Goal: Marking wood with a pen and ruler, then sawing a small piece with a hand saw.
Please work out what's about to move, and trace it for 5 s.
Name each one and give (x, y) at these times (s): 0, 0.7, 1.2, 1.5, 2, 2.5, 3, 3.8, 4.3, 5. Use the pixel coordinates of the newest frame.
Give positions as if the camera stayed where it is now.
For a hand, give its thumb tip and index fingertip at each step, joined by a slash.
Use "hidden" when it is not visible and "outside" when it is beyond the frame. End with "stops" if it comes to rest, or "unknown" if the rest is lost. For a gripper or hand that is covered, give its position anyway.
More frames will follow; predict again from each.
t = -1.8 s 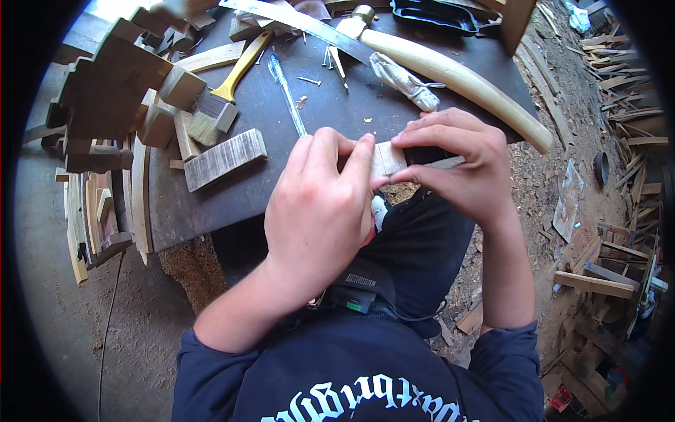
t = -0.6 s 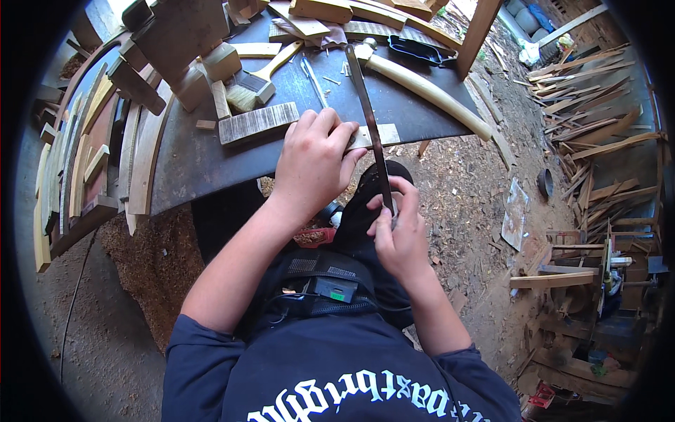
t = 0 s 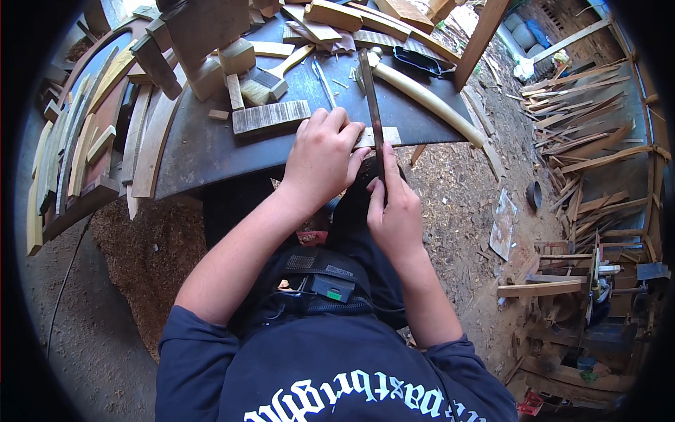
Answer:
long dark hand saw blade: (377, 129) (373, 128) (372, 125) (378, 143) (371, 123) (372, 139) (377, 157) (370, 151) (370, 139) (374, 150)
left hand: (364, 149)/(359, 129) (362, 149)/(359, 126) (362, 150)/(356, 129) (364, 148)/(358, 129) (361, 130)/(352, 126) (353, 122)/(345, 124) (355, 110)/(354, 119) (343, 74)/(330, 96) (365, 91)/(348, 102) (360, 87)/(343, 103)
right hand: (379, 186)/(390, 141) (379, 191)/(384, 147) (378, 197)/(382, 151) (381, 217)/(389, 172) (379, 205)/(383, 157) (378, 215)/(382, 195) (377, 231)/(378, 223) (371, 227)/(374, 215) (368, 199)/(369, 189) (370, 225)/(374, 215)

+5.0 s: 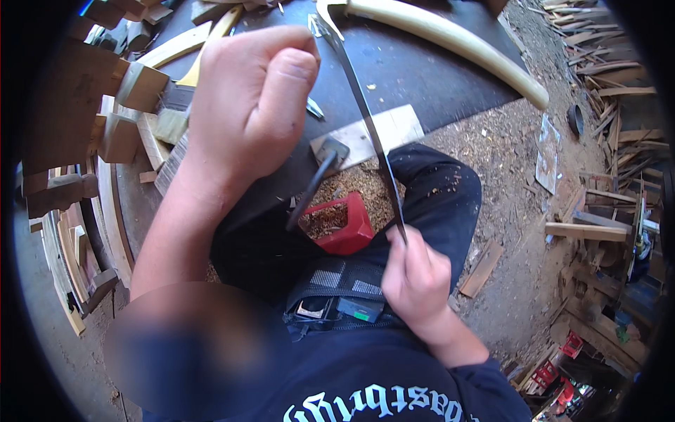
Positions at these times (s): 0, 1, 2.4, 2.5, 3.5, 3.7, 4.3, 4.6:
long dark hand saw blade: (376, 139) (447, 193) (441, 175) (442, 173) (469, 189) (538, 266) (303, 16) (322, 12)
pale pink cloth rag: outside outside (277, 33) (288, 26) (314, 45) (340, 34) (373, 104) (377, 102)
left hand: (305, 59)/(294, 90) (254, 29)/(252, 26) outside outside (307, 13)/outside (348, 31)/outside (375, 138)/(410, 28) (394, 91)/(416, 43)
right hand: (391, 238)/(394, 227) (439, 246)/(435, 236) (430, 225)/(424, 218) (430, 225)/(424, 218) (473, 235)/(462, 225) (463, 298)/(472, 281) (413, 132)/(415, 110) (419, 114)/(441, 111)

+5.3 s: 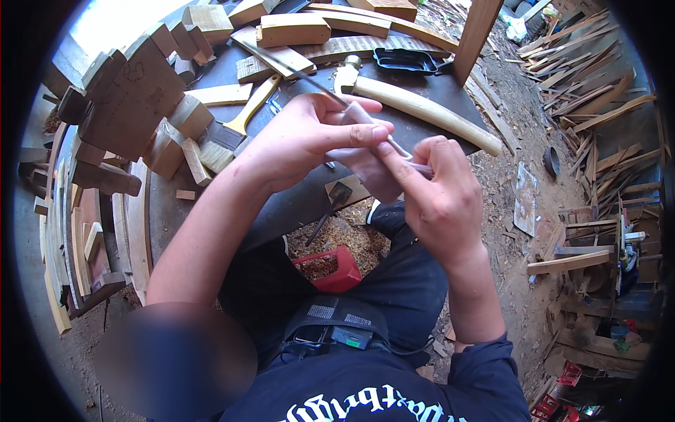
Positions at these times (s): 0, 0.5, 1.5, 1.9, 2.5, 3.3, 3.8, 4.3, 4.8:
small flat pale wood piece: (353, 188) (353, 188) (353, 188) (353, 188) (353, 188) (353, 188) (366, 185) (364, 182) (369, 182)
long dark hand saw blade: (329, 95) (350, 80) (325, 93) (395, 152) (365, 182) (442, 245) (414, 112) (423, 101) (414, 116)
pale pink cloth rag: (371, 153) (383, 141) (388, 133) (414, 217) (384, 234) (434, 285) (434, 161) (434, 141) (425, 169)
left hand: (379, 136)/(374, 114) (396, 137)/(401, 103) (388, 138)/(388, 107) (379, 175)/(370, 160) (360, 178)/(345, 175) (332, 197)/(323, 188) (318, 201)/(316, 188) (319, 204)/(315, 189) (313, 202)/(312, 185)
right hand: (410, 175)/(391, 147) (401, 165)/(400, 142) (393, 161)/(399, 133) (409, 238)/(417, 204) (375, 251)/(386, 228) (411, 288)/(419, 273) (397, 189)/(425, 178) (402, 187)/(428, 173) (394, 190)/(419, 179)

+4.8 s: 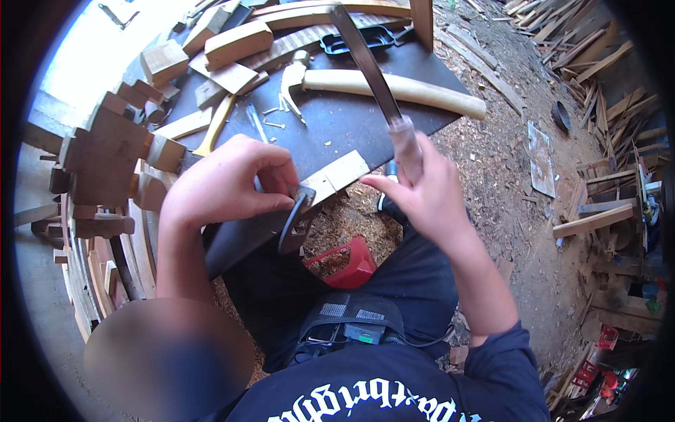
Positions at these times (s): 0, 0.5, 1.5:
long dark hand saw blade: (382, 93) (356, 176) (363, 194)
pale pink cloth rag: (406, 148) (381, 235) (388, 241)
left hand: (288, 205)/(285, 189) (301, 198)/(296, 181) (304, 200)/(300, 181)
right hand: (374, 177)/(401, 160) (376, 254)/(385, 223) (381, 260)/(389, 239)

